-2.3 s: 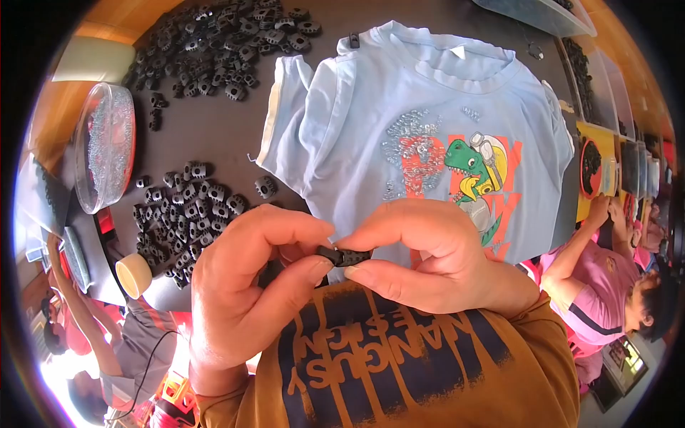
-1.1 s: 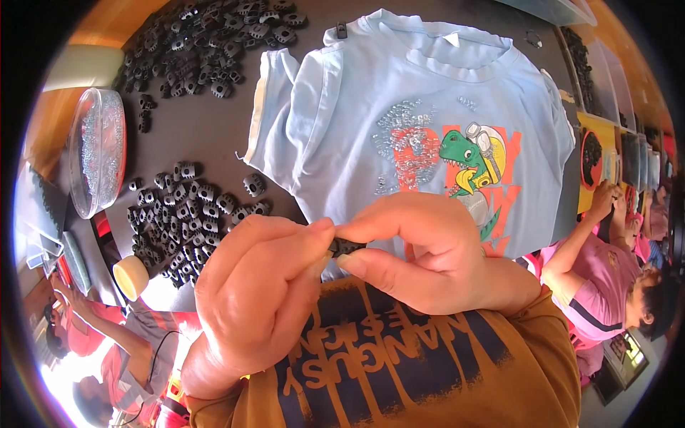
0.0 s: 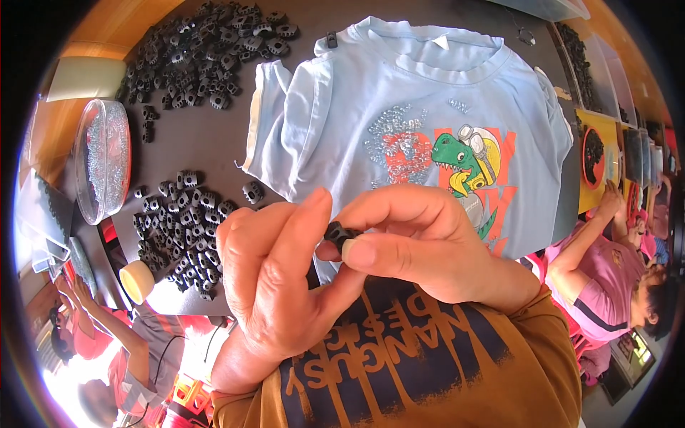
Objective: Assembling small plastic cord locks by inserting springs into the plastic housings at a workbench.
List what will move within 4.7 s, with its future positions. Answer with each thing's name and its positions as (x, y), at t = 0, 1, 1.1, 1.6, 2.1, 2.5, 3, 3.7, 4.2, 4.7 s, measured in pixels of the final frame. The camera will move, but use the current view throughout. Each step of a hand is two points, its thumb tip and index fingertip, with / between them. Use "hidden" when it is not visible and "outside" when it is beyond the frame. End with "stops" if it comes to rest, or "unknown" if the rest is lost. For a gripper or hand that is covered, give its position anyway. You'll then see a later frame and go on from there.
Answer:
black cord lock housing: (345, 238) (353, 252) (354, 254) hidden hidden hidden hidden hidden hidden hidden
black cord lock housing: hidden hidden hidden hidden hidden hidden hidden (264, 233) (306, 203) (320, 258)
black cord lock plunger: hidden hidden hidden hidden hidden hidden hidden (273, 210) (324, 194) (326, 192)
left hand: (334, 247)/(319, 195) (342, 252)/(325, 223) (353, 265)/(334, 236) (313, 263)/(313, 249) (220, 167)/(221, 139) (224, 106)/(225, 79) (227, 104)/(225, 96) (245, 203)/(274, 204) (306, 213)/(307, 185) (306, 269)/(299, 247)
right hand: (358, 253)/(336, 235) (346, 265)/(325, 253) (358, 271)/(338, 250) unknown

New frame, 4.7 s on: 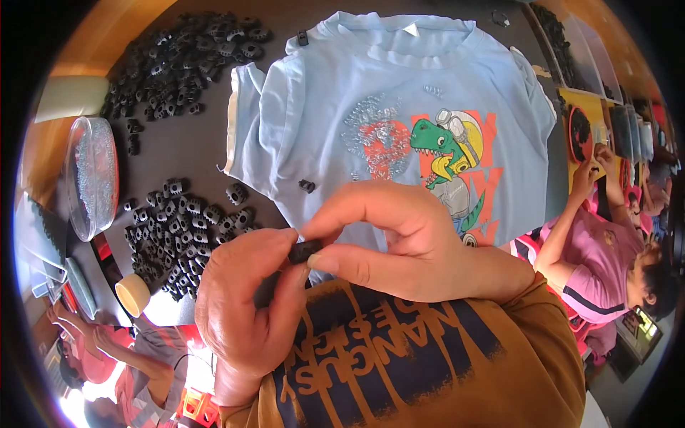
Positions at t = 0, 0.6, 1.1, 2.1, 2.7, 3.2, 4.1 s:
black cord lock housing: (305, 250) hidden hidden hidden (389, 218) (394, 216) (396, 185)
small metal spring: hidden (363, 209) (363, 209) (346, 221) (351, 215) (349, 216) (351, 175)
small metal spring: hidden (363, 209) (363, 209) (344, 223) (343, 213) (342, 221) (310, 199)
left hand: (293, 264)/(283, 240) (292, 287)/(288, 274) (326, 228)/(340, 205) (327, 232)/(327, 220) (318, 225)/(324, 206) (333, 232)/(323, 224) (304, 213)/(305, 187)
right hand: (328, 266)/(306, 236) (348, 342)/(345, 329) (350, 370)/(353, 346) (379, 290)/(359, 289) (359, 244)/(353, 208) (369, 236)/(355, 214) (370, 205)/(364, 171)

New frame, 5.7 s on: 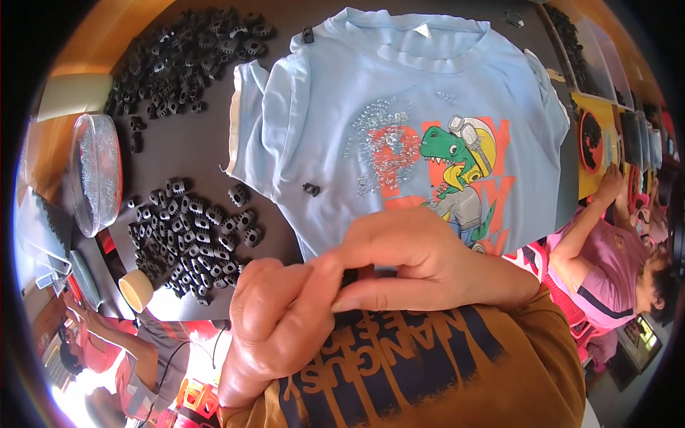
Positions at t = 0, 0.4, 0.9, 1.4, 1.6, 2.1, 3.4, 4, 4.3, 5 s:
black cord lock housing: hidden (357, 240) (353, 241) (346, 248) (347, 249) (345, 254) (358, 233) (527, 15) hidden hidden
black cord lock plunger: (311, 189) (311, 189) (304, 219) (323, 248) (327, 251) (329, 252) hidden hidden hidden hidden
left hand: (311, 293)/(324, 260) (300, 227)/(309, 195) (285, 230)/(286, 210) (305, 257)/(309, 234) (309, 258)/(310, 237) (313, 260)/(314, 240) (340, 241)/(338, 229) (325, 257)/(323, 233) (323, 272)/(327, 259) (254, 213)/(241, 189)
right hand: (345, 307)/(321, 270) (356, 275)/(324, 235) (358, 276)/(325, 231) (347, 269)/(323, 234) (351, 268)/(336, 240) (346, 273)/(341, 250) (367, 250)/(355, 241) (534, 39)/(521, 25) unknown

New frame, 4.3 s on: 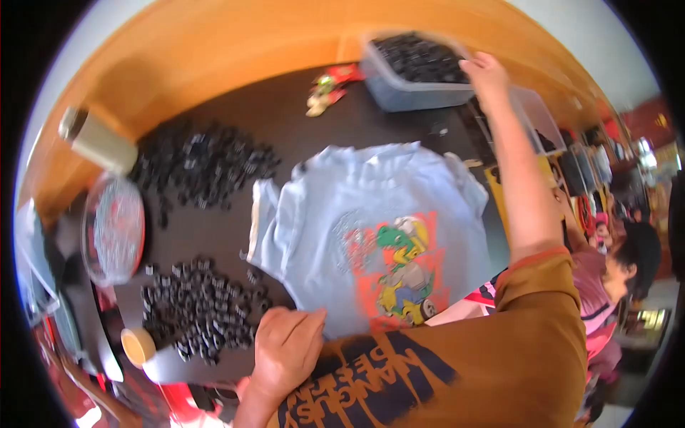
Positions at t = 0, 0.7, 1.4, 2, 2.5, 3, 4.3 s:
black cord lock housing: (254, 275) hidden hidden (309, 342) (330, 301) (330, 310) (334, 305)
left hand: (316, 329)/(320, 314) (262, 287)/(255, 268) (248, 289)/(242, 278) (300, 276)/(295, 268) (315, 253)/(318, 243) (319, 248)/(321, 237) (235, 239)/(234, 232)
right hand: (459, 63)/(471, 55) (339, 338)/(321, 327) (320, 327)/(310, 317) (333, 335)/(330, 318) (347, 306)/(341, 283) (342, 314)/(340, 290) (337, 311)/(329, 298)

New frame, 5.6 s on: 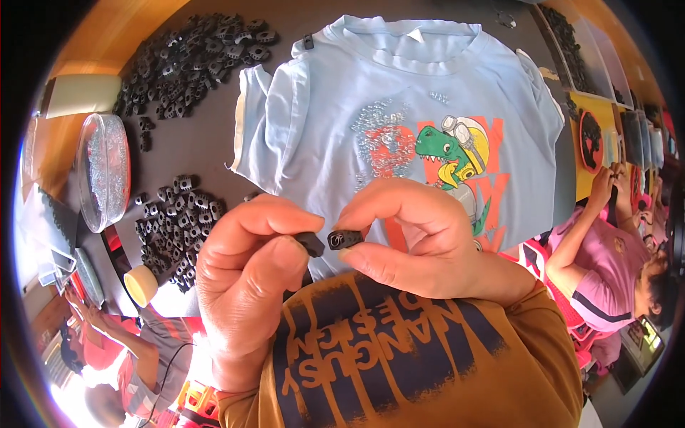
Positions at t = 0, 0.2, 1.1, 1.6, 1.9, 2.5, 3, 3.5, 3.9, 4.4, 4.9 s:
black cord lock housing: (345, 239) (347, 240) (347, 246) (346, 240) (348, 237) (394, 204) hidden hidden hidden hidden hidden
black cord lock plunger: (309, 243) (320, 234) (324, 244) (331, 238) (339, 236) (381, 200) hidden hidden hidden hidden hidden
left hand: (287, 248)/(303, 222) (304, 245)/(311, 221) (310, 251)/(305, 231) (321, 250)/(318, 224) (340, 243)/(326, 210) (334, 247)/(301, 200) (322, 267)/(326, 248) (321, 274)/(325, 252) (314, 264)/(317, 237) (306, 249)/(314, 239) (304, 246)/(311, 235)
right hand: (347, 258)/(348, 230) (347, 259)/(348, 234) (345, 260)/(347, 238) (350, 256)/(350, 238) (356, 247)/(349, 236) (404, 220)/(398, 192) outside unknown

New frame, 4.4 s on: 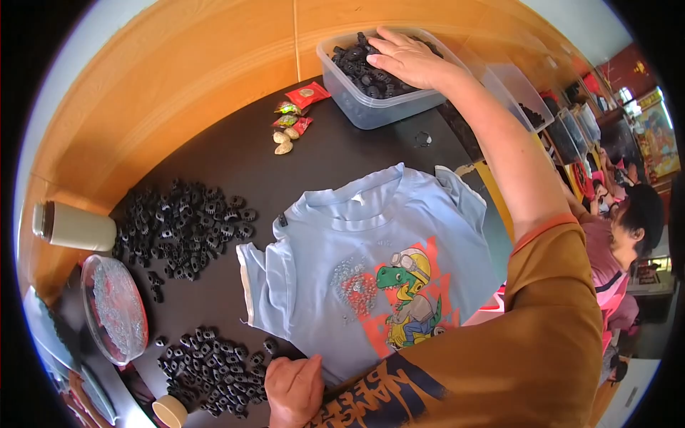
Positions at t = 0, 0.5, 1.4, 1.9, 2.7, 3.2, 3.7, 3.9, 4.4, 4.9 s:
black cord lock housing: (162, 341) (162, 341) (162, 341) (162, 341) (162, 341) (162, 341) (193, 350) (210, 354) (273, 362) hidden
left hand: (314, 369)/(319, 361) (312, 367)/(317, 359) (320, 367)/(327, 360) (327, 372)/(329, 364) (334, 374)/(335, 361) (325, 381)/(322, 368) (155, 344)/(149, 337) (157, 334)/(152, 329) (260, 369)/(252, 346) (285, 387)/(274, 374)
right hand: (368, 60)/(372, 39) (371, 55)/(372, 40) (411, 116)/(416, 89) (410, 114)/(412, 81) (421, 101)/(419, 72) (427, 99)/(428, 66) (357, 372)/(333, 357) (327, 381)/(305, 373) (325, 372)/(303, 347) (337, 414)/(323, 406)

